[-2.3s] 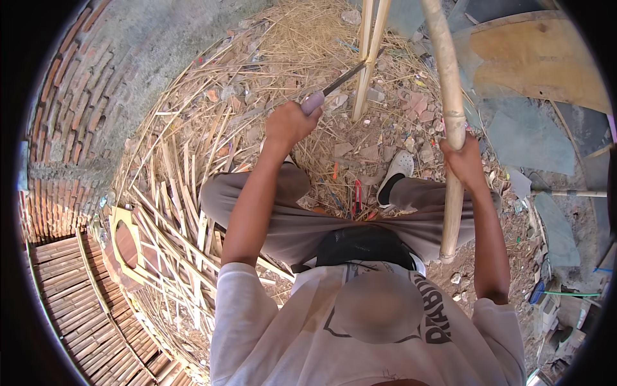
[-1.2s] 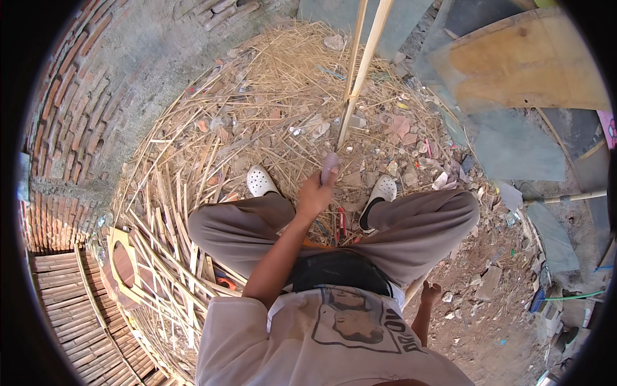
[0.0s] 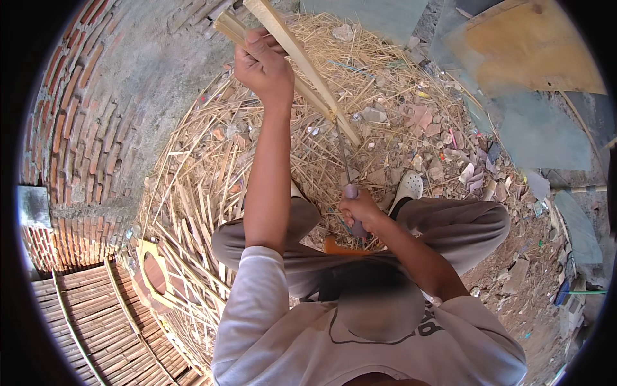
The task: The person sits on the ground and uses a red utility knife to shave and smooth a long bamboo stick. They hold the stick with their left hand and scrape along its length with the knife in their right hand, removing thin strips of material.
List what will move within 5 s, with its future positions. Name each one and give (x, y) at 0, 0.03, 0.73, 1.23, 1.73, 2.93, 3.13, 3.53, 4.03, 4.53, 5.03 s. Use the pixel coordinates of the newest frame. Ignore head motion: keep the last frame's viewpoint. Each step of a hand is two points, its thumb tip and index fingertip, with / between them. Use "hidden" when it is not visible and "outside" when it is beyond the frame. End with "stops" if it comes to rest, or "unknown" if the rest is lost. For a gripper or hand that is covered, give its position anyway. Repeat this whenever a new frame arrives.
machete with pale purple handle: (346, 169) (347, 168) (351, 152) (370, 161) (364, 161) (356, 162) (360, 164) (360, 139) (370, 183) (374, 166) (353, 168)
wide split bamboo slat: (291, 81) (295, 77) (309, 54) (336, 89) (330, 82) (327, 70) (318, 73) (325, 77) (233, 58) (164, 87) (283, 108)
left hand: (257, 31)/(272, 31) (259, 28)/(274, 28) outside/(289, 8) (306, 13)/(314, 29) (287, 11)/(295, 25) outside outside (286, 1)/(297, 0) unknown
right hand: (338, 203)/(343, 203) (338, 202)/(343, 203) (345, 190)/(351, 189) (368, 182)/(371, 186) (355, 187)/(358, 191) (343, 191)/(349, 195) (347, 183)/(351, 185) (358, 175)/(360, 181) (370, 212)/(372, 213) (369, 192)/(371, 195) (345, 220)/(350, 221)

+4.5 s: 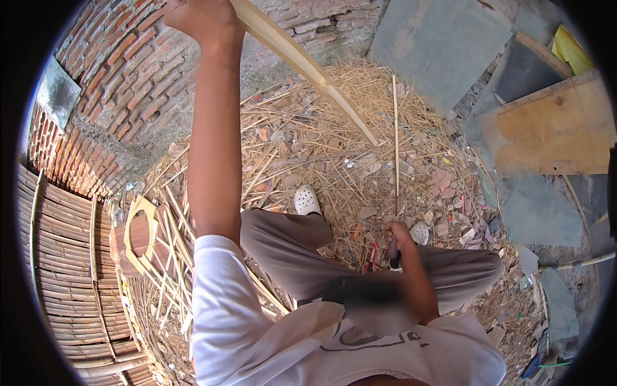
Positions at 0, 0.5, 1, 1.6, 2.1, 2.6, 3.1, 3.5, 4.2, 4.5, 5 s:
machete with pale purple handle: (397, 205) (394, 191) (356, 177) (332, 152) (340, 138) (352, 125) (329, 123) (354, 142) (352, 168) (321, 140) (351, 171)
wide split bamboo slat: (299, 60) (365, 126) (351, 125) (337, 128) (346, 124) (372, 115) (355, 128) (364, 122) (335, 141) stops
left hand: outside (341, 76)/(352, 87) (312, 74)/(324, 78) (290, 81)/(303, 82) (312, 82)/(325, 76) (354, 74)/(362, 71) (319, 88)/(331, 82) (336, 86)/(347, 82) (282, 106)/(295, 101) (273, 110)/(290, 103) (272, 110)/(287, 105)
right hand: (386, 226)/(387, 229) (375, 231)/(378, 233) (344, 219)/(346, 219) (327, 193)/(331, 196) (335, 186)/(338, 190) (344, 185)/(350, 188) (334, 186)/(337, 190) (343, 194)/(348, 197) (340, 202)/(343, 205) (329, 193)/(330, 197) (345, 208)/(345, 210)

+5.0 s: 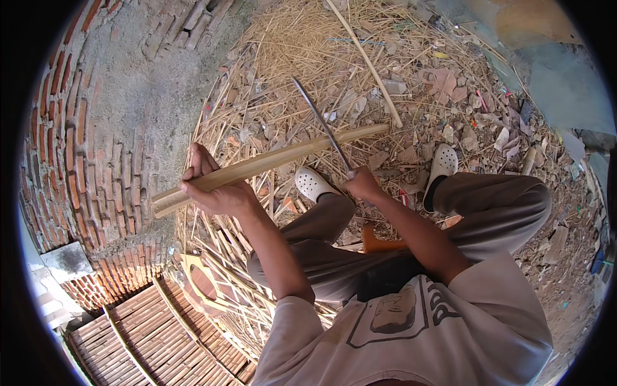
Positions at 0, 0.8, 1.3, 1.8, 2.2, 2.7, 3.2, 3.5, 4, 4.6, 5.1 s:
machete with pale purple handle: (331, 137) (346, 133) (396, 161) (399, 158) (395, 153) (362, 163) (383, 149) (319, 134) (374, 139) (402, 162) (378, 149)
wide split bamboo slat: (272, 159) (281, 137) (224, 176) (187, 241) (185, 286) (241, 192) (261, 155) (264, 150) (265, 152) (174, 162) (169, 308)
left hand: (183, 189)/(193, 166) (185, 147)/(204, 120) (84, 255)/(92, 216) (152, 360)/(145, 347) (170, 357)/(159, 334) (162, 191)/(199, 157) (165, 172)/(199, 132) (164, 181)/(196, 128) (164, 180)/(197, 148) (69, 282)/(67, 227) outside
right hand: (346, 183)/(347, 184) (354, 181)/(357, 180) (396, 194)/(399, 195) (401, 184)/(404, 186) (405, 181)/(408, 184) (375, 215)/(383, 220) (392, 188)/(395, 186) (354, 196)/(360, 193) (388, 183)/(394, 182) (405, 188)/(406, 186) (391, 193)/(395, 196)

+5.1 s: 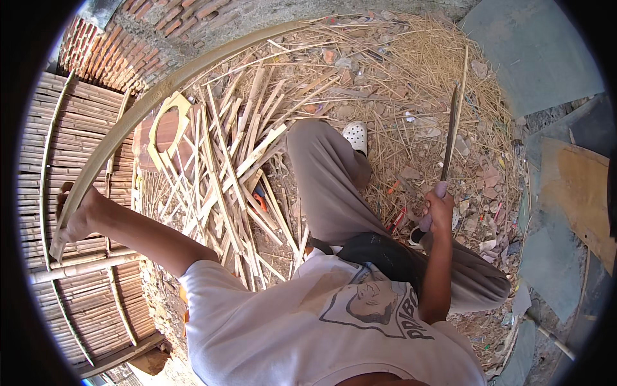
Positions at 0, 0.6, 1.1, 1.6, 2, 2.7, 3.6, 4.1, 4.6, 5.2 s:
machete with pale purple handle: (448, 159) (421, 152) (485, 203) (477, 208) (476, 203) (471, 201) (462, 192) (458, 181) (451, 111) (430, 95)
wide split bamboo slat: (154, 96) (213, 202) hidden hidden hidden hidden hidden hidden hidden hidden
long narrow bamboo stick: (463, 85) (463, 85) (463, 85) (455, 102) (458, 99) (417, 74) (466, 86) (458, 78) (435, 71) (425, 79)
left hand: (61, 242)/(61, 214) (190, 247)/(199, 255) (439, 174)/(438, 170) (445, 166)/(435, 163) (445, 150)/(438, 148) (444, 22)/(416, 6) outside/(522, 20) outside/(501, 24) outside/(469, 14) outside/(451, 15)
right hand: (427, 193)/(428, 197) (411, 201)/(415, 200) (462, 224)/(464, 228) (452, 225)/(453, 228) (452, 219)/(453, 224) (449, 215)/(449, 218) (439, 219)/(438, 223) (441, 199)/(440, 204) (426, 166)/(428, 170) (409, 155)/(411, 154)

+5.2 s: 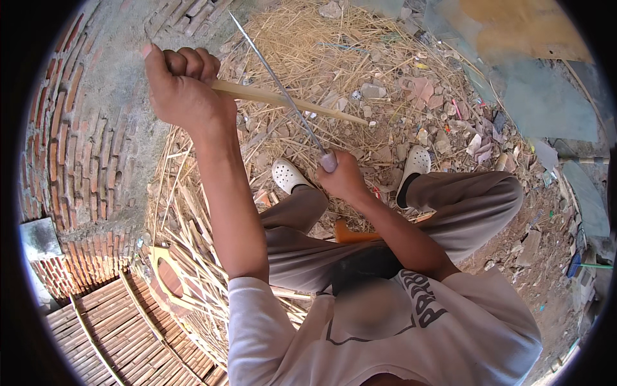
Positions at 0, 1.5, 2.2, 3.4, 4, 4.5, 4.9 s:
machete with pale purple handle: (291, 101) (313, 102) (313, 109) (527, 214) hidden hidden hidden
long narrow bamboo stick: (270, 97) (288, 100) (278, 107) (285, 110) (265, 135) (258, 151) (259, 152)
left hand: (151, 51)/(174, 84) (156, 55)/(179, 67) (146, 76)/(163, 87) (156, 69)/(173, 98) (144, 142)/(159, 157) (154, 177)/(168, 193) (156, 185)/(171, 200)
right hand: (321, 168)/(323, 164) (327, 159)/(330, 157) (327, 157)/(328, 152) (503, 242)/(504, 244) (492, 246)/(497, 244) (373, 203)/(381, 204) (377, 205)/(384, 205)

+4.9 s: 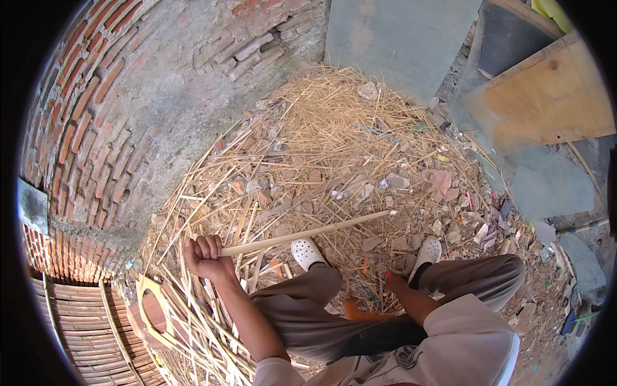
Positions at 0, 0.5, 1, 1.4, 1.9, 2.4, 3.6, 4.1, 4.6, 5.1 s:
long narrow bamboo stick: (299, 235) (304, 222) (398, 261) (435, 253) (387, 217) (369, 177) (351, 180) (357, 185) (367, 183) (373, 195)
red utility knife: (388, 276) (420, 253) (490, 243) (504, 281) (478, 216) (463, 152) (444, 142) (427, 137) (433, 136) (430, 167)
left hand: (185, 240)/(198, 260) (159, 299)/(183, 313) (201, 353)/(203, 337) (316, 332)/(309, 302) (403, 221)/(398, 222) (387, 168)/(385, 173) (371, 187)/(367, 190) (379, 191)/(373, 194) (381, 192)/(380, 200) (387, 192)/(388, 192)
right hand: (384, 287)/(391, 288) (405, 237)/(402, 240) (464, 184)/(455, 184) (460, 223)/(447, 213) (448, 198)/(441, 182) (456, 146)/(439, 137) (444, 141)/(440, 152) (432, 144)/(432, 155) (437, 147)/(434, 153) (427, 171)/(425, 159)

